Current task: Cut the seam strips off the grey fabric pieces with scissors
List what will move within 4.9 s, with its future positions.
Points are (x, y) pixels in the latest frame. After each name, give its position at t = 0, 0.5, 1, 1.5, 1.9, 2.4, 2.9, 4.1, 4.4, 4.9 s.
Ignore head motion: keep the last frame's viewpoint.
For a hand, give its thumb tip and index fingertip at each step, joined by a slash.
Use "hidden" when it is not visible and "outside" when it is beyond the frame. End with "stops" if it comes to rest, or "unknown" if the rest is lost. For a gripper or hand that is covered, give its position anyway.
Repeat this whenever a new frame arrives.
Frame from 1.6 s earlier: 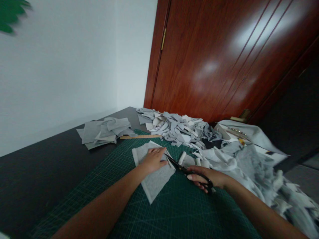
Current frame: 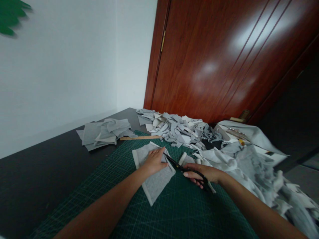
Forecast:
black scissors: (185, 171) (186, 171) (193, 181) (190, 179) (188, 176) (190, 177) (188, 174) (184, 171) stops
small grey fabric panel: (154, 175) (153, 173) (159, 181) stops
left hand: (166, 164)/(166, 148) (159, 157)/(158, 148) (168, 166)/(166, 154) (165, 160)/(170, 154) (164, 161)/(168, 150) (164, 161)/(167, 152) (163, 161)/(165, 148) (164, 161)/(164, 146) stops
right hand: (184, 174)/(186, 175) (185, 175)/(184, 176) (196, 186)/(192, 185) (192, 183)/(189, 184) (188, 180)/(188, 181) (190, 181)/(191, 182) (188, 179)/(187, 180) (182, 175)/(185, 177) (181, 173)/(186, 176) (182, 173)/(183, 176)

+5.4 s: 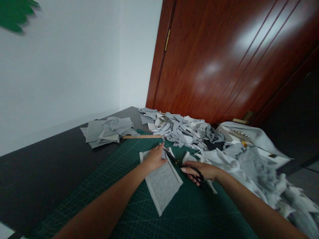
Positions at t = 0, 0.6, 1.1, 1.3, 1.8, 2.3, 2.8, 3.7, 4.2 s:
black scissors: (182, 167) (182, 166) (179, 162) (180, 162) (179, 162) (178, 160) (177, 158) (174, 150) (175, 153)
left hand: (165, 160)/(165, 143) (163, 157)/(161, 141) (163, 158)/(162, 141) (163, 158)/(162, 141) (163, 157)/(160, 139) (162, 156)/(160, 139) (162, 156)/(159, 138) (159, 155)/(157, 137) (158, 155)/(156, 137)
right hand: (181, 169)/(186, 173) (181, 169)/(185, 172) (177, 165)/(182, 169) (177, 166)/(182, 168) (177, 165)/(181, 168) (176, 163)/(180, 164) (175, 161)/(179, 163) (180, 162)/(177, 151) (178, 165)/(176, 155)

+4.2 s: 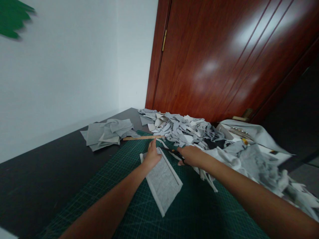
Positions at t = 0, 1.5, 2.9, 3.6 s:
black scissors: (175, 153) (198, 172) (197, 169) (240, 169)
small grey fabric panel: (161, 181) (136, 137) (116, 131) (116, 132)
bunch of seam strips: (203, 173) (203, 173) (203, 173) (230, 171)
left hand: (159, 156)/(156, 138) (137, 134)/(135, 133) (125, 129)/(128, 128) (208, 179)/(204, 161)
right hand: (180, 166)/(177, 155) (204, 171)/(200, 179) (202, 172)/(194, 172) (237, 174)/(232, 167)

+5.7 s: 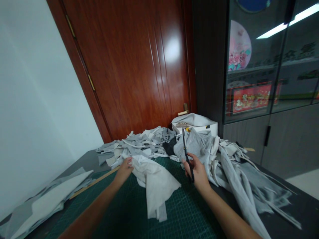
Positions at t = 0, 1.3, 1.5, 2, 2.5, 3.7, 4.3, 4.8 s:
black scissors: (187, 157) (163, 197) (173, 181) (178, 175) (179, 175) (176, 179) (172, 182) (172, 184)
long grey fabric panel: (157, 186) (118, 191) (118, 192) (124, 173) (106, 183) hidden (102, 202) (108, 203)
whitish fabric piece: (143, 169) (148, 171) (152, 164) (158, 164) (162, 162) stops
flat grey fabric strip: (162, 211) (161, 208) (164, 187) hidden hidden hidden hidden hidden
left hand: (133, 167)/(133, 159) (114, 181)/(119, 177) (110, 191)/(120, 185) (122, 168)/(119, 170) (109, 178)/(111, 170) unknown
right hand: (183, 160)/(184, 155) (160, 194)/(166, 203) (168, 176)/(173, 185) (172, 170)/(176, 179) (173, 168)/(176, 176) (172, 170)/(173, 180) (169, 174)/(172, 184) (167, 177)/(172, 187)

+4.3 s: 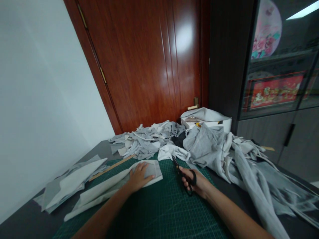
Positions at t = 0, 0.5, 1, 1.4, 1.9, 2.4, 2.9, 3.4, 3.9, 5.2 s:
black scissors: (182, 173) (182, 175) (179, 173) (177, 183) (178, 182) (178, 185) (178, 184) (178, 184) (178, 185) (176, 189)
long grey fabric panel: (116, 185) (121, 187) (122, 189) (122, 191) (122, 192) (123, 194) (123, 194) (123, 193) (115, 194) (111, 196)
left hand: (153, 177)/(149, 165) (156, 183)/(157, 171) (155, 188)/(155, 174) (150, 184)/(151, 174) (158, 196)/(162, 187) (160, 192)/(165, 191) (165, 205)/(167, 193) (162, 203)/(161, 180) (146, 178)/(144, 170) (148, 183)/(150, 182)
right hand: (179, 166)/(181, 175) (178, 168)/(181, 178) (176, 171)/(181, 178) (175, 180)/(178, 184) (175, 175)/(179, 184) (173, 177)/(180, 188) (173, 177)/(182, 191) (174, 177)/(182, 191) (174, 178)/(181, 191) (172, 185)/(178, 192)

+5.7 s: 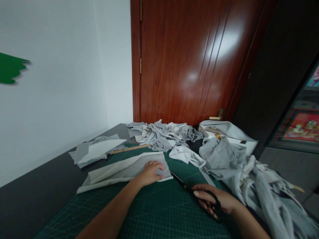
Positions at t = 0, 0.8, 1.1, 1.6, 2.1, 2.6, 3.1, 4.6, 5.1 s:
black scissors: (193, 193) (193, 192) (186, 194) (187, 199) (191, 210) (186, 201) (185, 201) (182, 194) (184, 194)
long grey fabric panel: (127, 171) (120, 171) (122, 171) (127, 174) (130, 175) (128, 174) stops
left hand: (161, 177)/(163, 172) (154, 166)/(157, 165) (159, 170)/(161, 169) (168, 168)/(168, 170) (168, 177)/(172, 170) (168, 177)/(171, 168) (167, 176)/(171, 176) (168, 179)/(170, 180) (168, 179)/(169, 180)
right hand: (194, 192)/(191, 193) (193, 189)/(189, 189) (189, 191)/(182, 191) (194, 192)/(183, 198) (199, 206)/(190, 218) (188, 199)/(188, 213) (186, 202)/(189, 212) (180, 189)/(183, 200) (183, 187)/(184, 200)

